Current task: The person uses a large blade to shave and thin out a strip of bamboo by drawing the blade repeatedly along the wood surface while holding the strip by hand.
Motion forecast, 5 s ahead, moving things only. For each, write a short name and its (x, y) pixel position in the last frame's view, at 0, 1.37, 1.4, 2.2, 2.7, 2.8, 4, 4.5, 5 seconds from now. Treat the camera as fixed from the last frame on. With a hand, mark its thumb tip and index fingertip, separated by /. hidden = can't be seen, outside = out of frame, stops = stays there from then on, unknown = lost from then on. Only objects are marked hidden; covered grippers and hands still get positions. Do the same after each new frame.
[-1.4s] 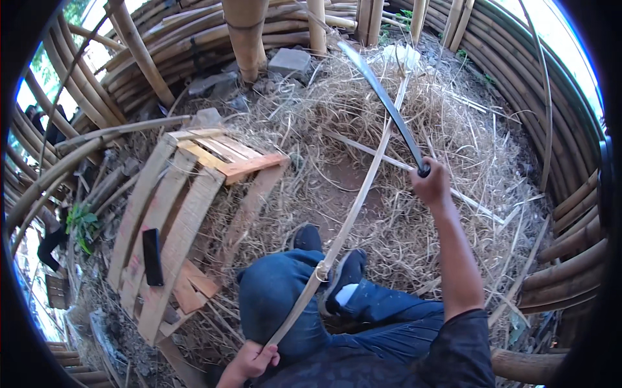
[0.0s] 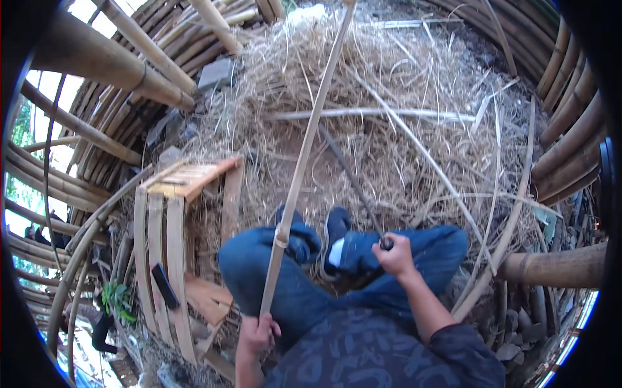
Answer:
machete with black handle: (355, 186) (362, 165) (375, 148) (343, 159) (339, 185) (340, 195) (391, 116) (410, 108) (365, 124)
long thin bamboo strip: (298, 175) (373, 225) (374, 225) (340, 234) (344, 245) (328, 250) (356, 236) (360, 226) (335, 214)
left hand: (268, 314)/(275, 329) (315, 309)/(307, 317) (316, 309)/(308, 316) (302, 322)/(299, 327) (302, 329)/(299, 335) (296, 335)/(295, 340) (302, 335)/(299, 340) (304, 331)/(299, 339) (294, 331)/(291, 339)
right hand: (375, 245)/(382, 247) (426, 174)/(432, 173) (432, 171)/(436, 170) (409, 179)/(413, 175) (405, 193)/(408, 184) (404, 195)/(406, 186) (438, 166)/(445, 161) (457, 148)/(461, 147) (426, 151)/(431, 152)

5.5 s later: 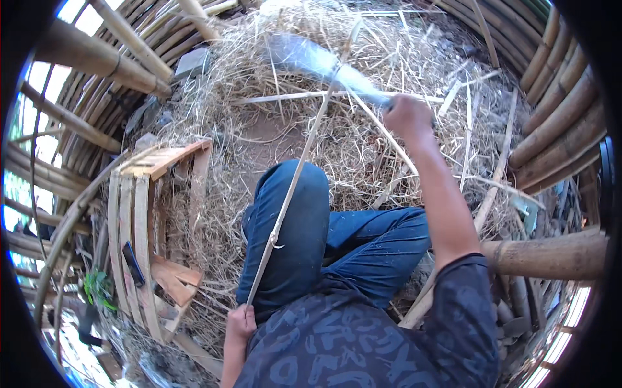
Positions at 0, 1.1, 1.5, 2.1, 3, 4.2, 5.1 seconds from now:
machete with black handle: (340, 75) (332, 89) (281, 137) (355, 79) (378, 83) (344, 106) (385, 99)
long thin bamboo strip: (294, 182) (300, 185) (285, 211) (305, 217) (306, 210) stops
right hand: (386, 113)/(394, 114) (386, 131)/(387, 128) (341, 175)/(350, 163) (367, 108)/(375, 111) (396, 114)/(405, 92) (365, 140)/(370, 108) (387, 129)/(401, 107)

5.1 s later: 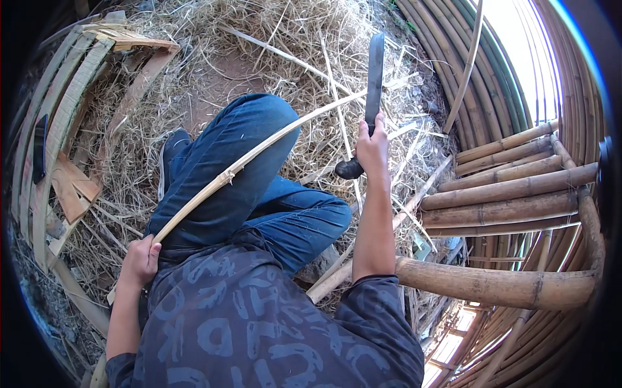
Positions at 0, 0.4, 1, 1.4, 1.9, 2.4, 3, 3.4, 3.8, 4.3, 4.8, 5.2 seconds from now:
machete with black handle: (373, 103) (376, 107) (378, 108) (385, 107) (366, 109) (373, 112) (338, 128) (294, 144) (361, 117) (355, 130) (385, 124) (357, 131)
long thin bamboo strip: (255, 152) (254, 155) (253, 155) (250, 154) (251, 156) (252, 150) (250, 153) (250, 161) (251, 162) (253, 163) (252, 184) (250, 178)
left hand: (159, 243)/(153, 248) (158, 242)/(154, 247) (157, 242)/(153, 249) (156, 240)/(151, 248) (158, 241)/(153, 249) (159, 238)/(154, 248) (161, 241)/(156, 250) (162, 240)/(157, 250) (161, 241)/(155, 250) (163, 241)/(148, 250) (159, 252)/(146, 261) (155, 247)/(143, 256)
right hand: (363, 124)/(379, 116) (365, 130)/(382, 121) (372, 130)/(387, 119) (378, 132)/(389, 119) (372, 141)/(386, 124) (361, 150)/(377, 132) (336, 172)/(351, 145) (298, 194)/(311, 168) (354, 160)/(362, 148) (342, 163)/(346, 148) (380, 151)/(391, 137) (346, 156)/(359, 148)

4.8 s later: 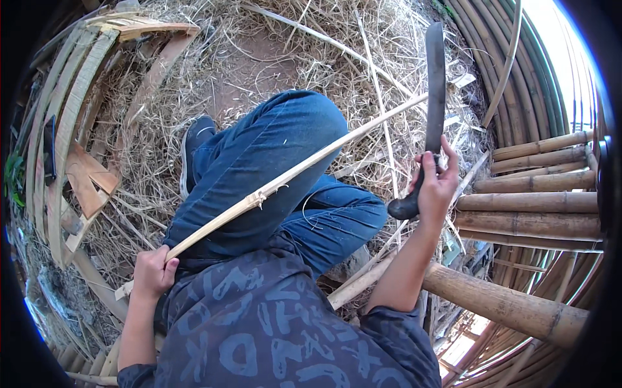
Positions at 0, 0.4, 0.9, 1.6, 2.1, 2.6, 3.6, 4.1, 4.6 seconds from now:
machete with black handle: (435, 121) (403, 127) (426, 125) (413, 132) (414, 106) (410, 83) (419, 101) (411, 106) (382, 114)
long thin bamboo strip: (282, 179) (280, 172) (279, 169) (278, 170) (283, 166) (279, 173) (278, 176) (274, 176) (277, 170)
left hand: (178, 255)/(165, 262) (174, 249)/(162, 257) (175, 242)/(161, 251) (174, 254)/(156, 261) (179, 260)/(174, 267) (181, 265)/(171, 272) (177, 259)/(168, 267) stops
right hand: (428, 153)/(440, 137) (390, 157)/(404, 146) (414, 156)/(411, 150) (409, 160)/(411, 151) (414, 136)/(414, 129) (410, 110)/(410, 110) (420, 123)/(418, 121) (415, 132)/(413, 130) (402, 150)/(399, 146)

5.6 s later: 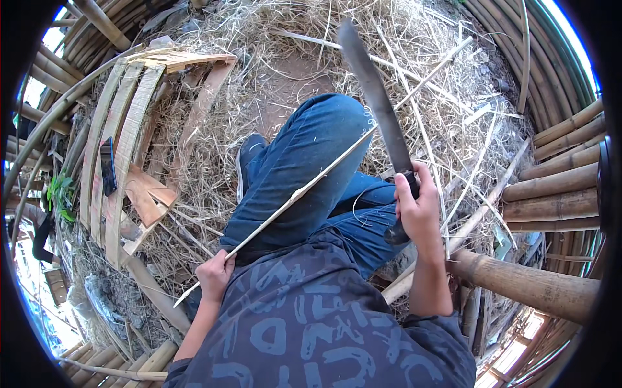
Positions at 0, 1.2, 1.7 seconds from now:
machete with black handle: (389, 126) (420, 68) (428, 79)
long thin bamboo strip: (318, 178) (316, 163) (319, 166)
right hand: (399, 176)/(402, 170) (423, 97)/(424, 103) (418, 113)/(427, 118)

